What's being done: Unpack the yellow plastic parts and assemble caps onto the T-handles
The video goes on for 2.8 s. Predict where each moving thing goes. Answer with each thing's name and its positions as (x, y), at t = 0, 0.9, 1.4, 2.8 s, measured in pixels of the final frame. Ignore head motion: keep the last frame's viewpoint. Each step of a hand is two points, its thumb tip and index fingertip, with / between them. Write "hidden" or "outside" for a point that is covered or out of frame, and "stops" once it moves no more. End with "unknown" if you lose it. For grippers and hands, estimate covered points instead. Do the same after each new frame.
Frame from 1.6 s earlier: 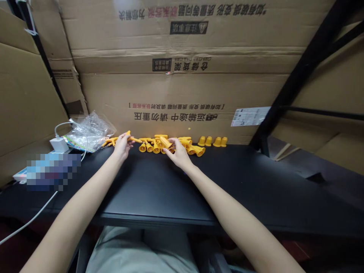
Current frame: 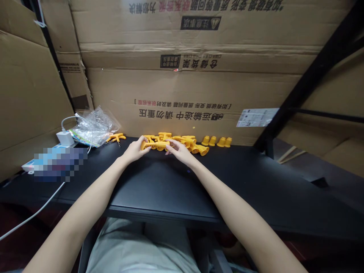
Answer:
yellow plastic cap sleeve: (162, 144) (164, 143) (163, 143) (165, 138)
left hand: (151, 148)/(148, 145) (152, 147)/(148, 145) (152, 146)/(148, 145) (151, 145)/(148, 131)
right hand: (165, 145)/(163, 141) (167, 139)/(167, 147) (166, 142)/(165, 146) (169, 133)/(166, 136)

